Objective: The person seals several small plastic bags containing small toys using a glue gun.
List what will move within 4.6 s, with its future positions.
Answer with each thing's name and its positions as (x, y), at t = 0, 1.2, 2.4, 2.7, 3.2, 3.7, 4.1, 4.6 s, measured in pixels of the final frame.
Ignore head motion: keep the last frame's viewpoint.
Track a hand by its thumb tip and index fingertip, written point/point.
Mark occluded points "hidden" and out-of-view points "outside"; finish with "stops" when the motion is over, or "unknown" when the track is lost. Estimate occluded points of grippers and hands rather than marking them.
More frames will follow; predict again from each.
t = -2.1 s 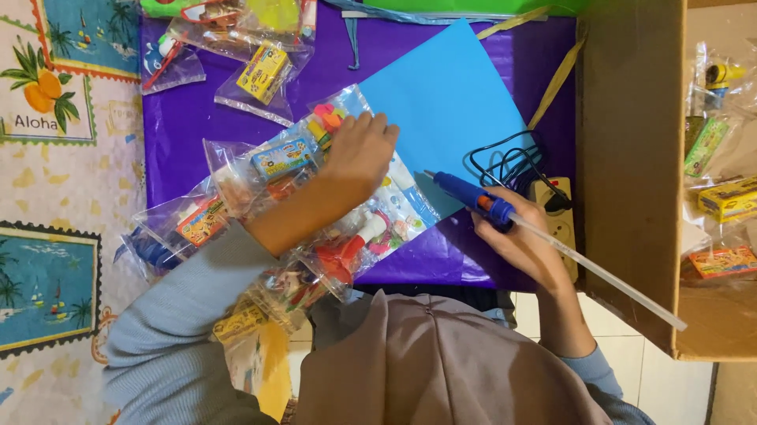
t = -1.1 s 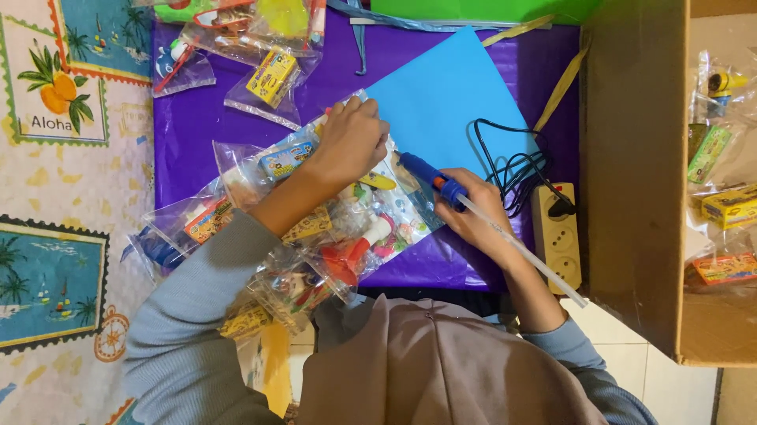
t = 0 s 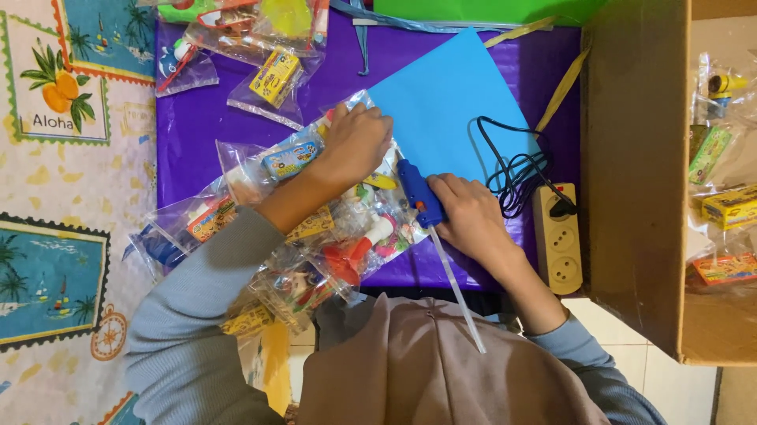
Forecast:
blue hot glue gun: (420, 195) (461, 134) (366, 93) (364, 92) (362, 95) (435, 164) (448, 199) (455, 201)
left hand: (382, 139)/(384, 140) (378, 151)/(379, 137) (377, 162)/(374, 156) (377, 162)/(373, 157) (378, 164)/(374, 153) (380, 169)/(379, 146) (380, 172)/(385, 145) (378, 169)/(388, 147)
right hand: (431, 208)/(427, 180) (435, 163)/(441, 140) (375, 118)/(377, 102) (372, 114)/(375, 101) (369, 120)/(368, 99) (450, 179)/(441, 140) (490, 193)/(459, 173) (495, 204)/(474, 182)

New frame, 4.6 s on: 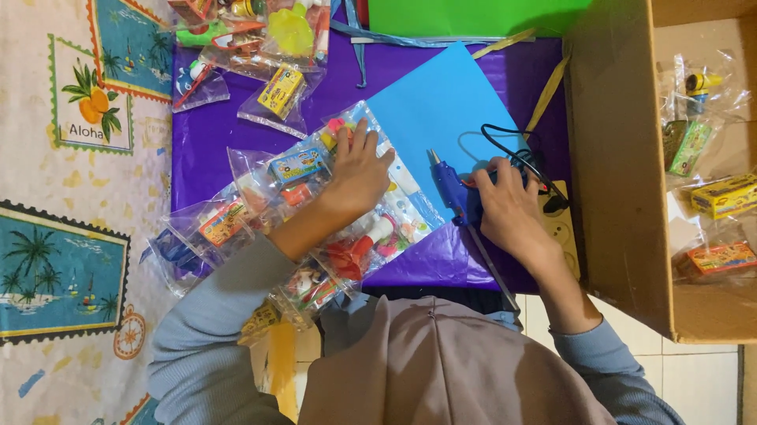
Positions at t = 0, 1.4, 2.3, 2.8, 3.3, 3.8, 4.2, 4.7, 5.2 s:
left hand: (383, 175)/(392, 155) (378, 152)/(369, 156) (441, 203)/(451, 212) (441, 250)/(425, 217) (431, 239)/(420, 207) (468, 286)/(460, 278) (450, 278)/(438, 274) (443, 265)/(436, 257) (435, 238)/(429, 209)
right hand: (494, 203)/(474, 182) (416, 184)/(397, 161) (445, 216)/(462, 222) (457, 219)/(469, 235) (466, 219)/(451, 213) (455, 222)/(459, 226) (434, 225)/(422, 201) (434, 219)/(424, 197) (448, 222)/(441, 212)

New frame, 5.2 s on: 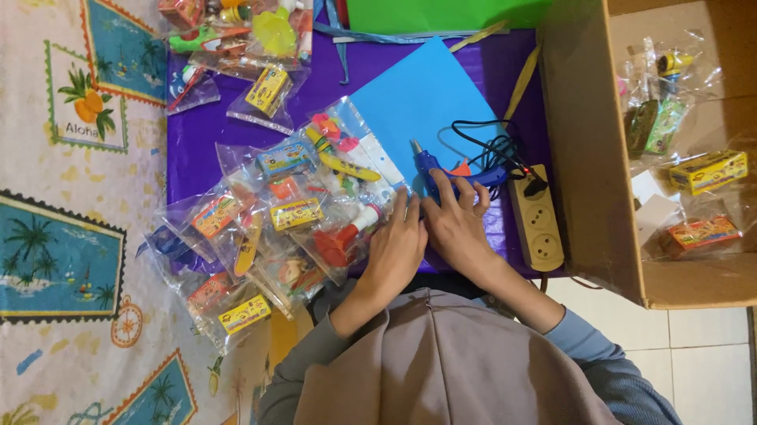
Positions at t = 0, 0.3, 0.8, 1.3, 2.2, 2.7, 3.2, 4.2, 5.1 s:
left hand: (420, 224)/(413, 197) (418, 223)/(408, 187) (414, 227)/(408, 186) (415, 224)/(409, 189) (415, 226)/(406, 190) (414, 224)/(408, 189) (415, 221)/(409, 188) (406, 221)/(406, 185) (453, 219)/(444, 222)
right hand: (432, 209)/(425, 199) (430, 201)/(416, 183) (425, 197)/(414, 184) (427, 197)/(418, 188) (423, 185)/(420, 190) (429, 174)/(418, 174) (422, 180)/(420, 184) (412, 171)/(406, 173) (460, 207)/(466, 206)

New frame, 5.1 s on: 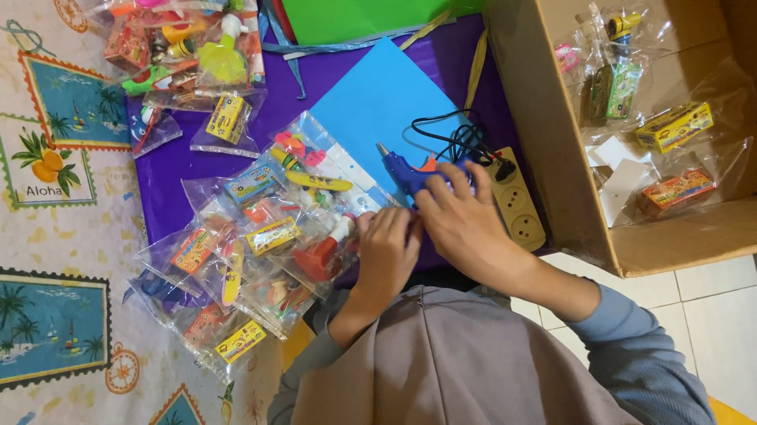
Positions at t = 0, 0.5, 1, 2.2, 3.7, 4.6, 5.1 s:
small clear bag of tiny colorful toys: hidden hidden (573, 196) (586, 181) (445, 185) (436, 182) (438, 191)
left hand: (426, 219)/(417, 223) (543, 230)/(536, 211) (574, 253)/(569, 220) (549, 255)/(587, 220) (447, 215)/(426, 185) (442, 207)/(421, 186) (452, 216)/(440, 196)
right hand: (425, 208)/(430, 207) (586, 193)/(580, 171) (623, 180)/(613, 176) (614, 186)/(619, 179) (466, 215)/(430, 173) (468, 204)/(441, 116) (474, 191)/(440, 103)

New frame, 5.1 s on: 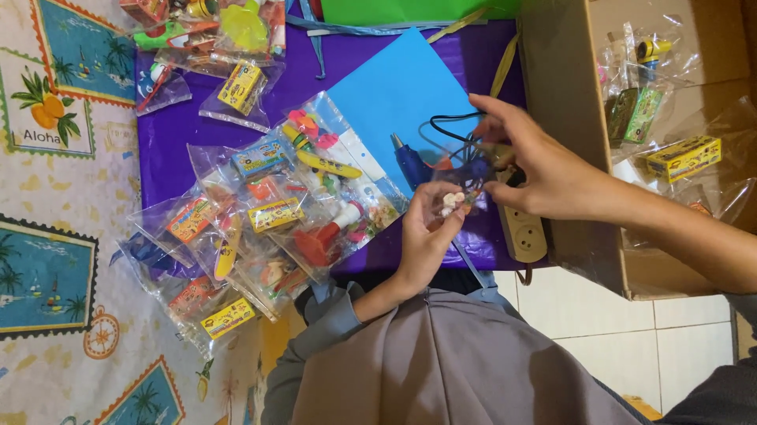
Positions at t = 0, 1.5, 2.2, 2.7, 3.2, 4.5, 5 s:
small clear bag of tiny colorful toys: (458, 183) (481, 213) (474, 196) (480, 181) (479, 188) (490, 199) (470, 213)
left hand: (467, 210)/(457, 189) (483, 219)/(480, 203) (472, 202)/(462, 188) (468, 208)/(460, 213) (467, 207)/(467, 220) (491, 208)/(485, 220) (490, 205)/(491, 171)
right hand: (495, 188)/(473, 93) (527, 230)/(526, 220) (489, 213)/(499, 179) (482, 208)/(493, 172) (479, 215)/(487, 183) (492, 210)/(475, 199) (477, 222)/(477, 216)

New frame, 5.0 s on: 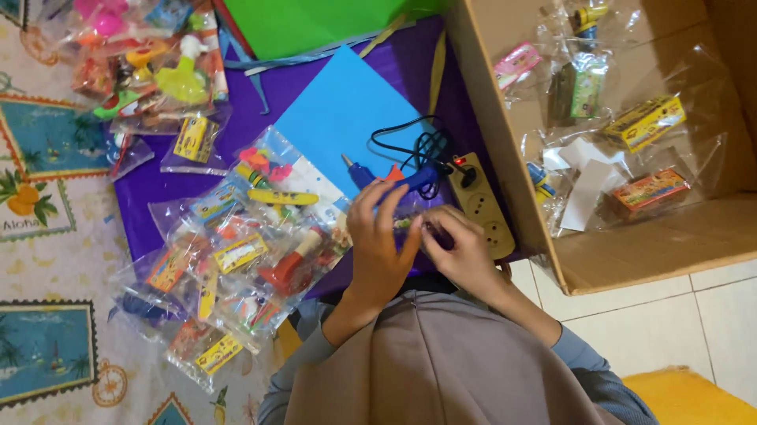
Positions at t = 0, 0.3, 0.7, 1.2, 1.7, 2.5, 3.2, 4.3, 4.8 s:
blue hot glue gun: (370, 183) (370, 183) (370, 183) (357, 201) (320, 134) (309, 138) stops
small clear bag of tiny colorful toys: (406, 224) (378, 237) (204, 261) (205, 214) (244, 172) (278, 165) (284, 163) (288, 165) (290, 166)
left hand: (419, 214)/(407, 184) (366, 228)/(361, 213) (175, 245)/(170, 230) (185, 183)/(185, 170) (239, 151)/(247, 143) (277, 148)/(268, 133) (299, 161)/(280, 148) stops
right hand: (421, 228)/(418, 224) (420, 221)/(397, 218) (416, 199)/(380, 178) (392, 205)/(365, 186) (322, 152)/(324, 154) (316, 148)/(316, 136) (314, 140)/(312, 135) stops

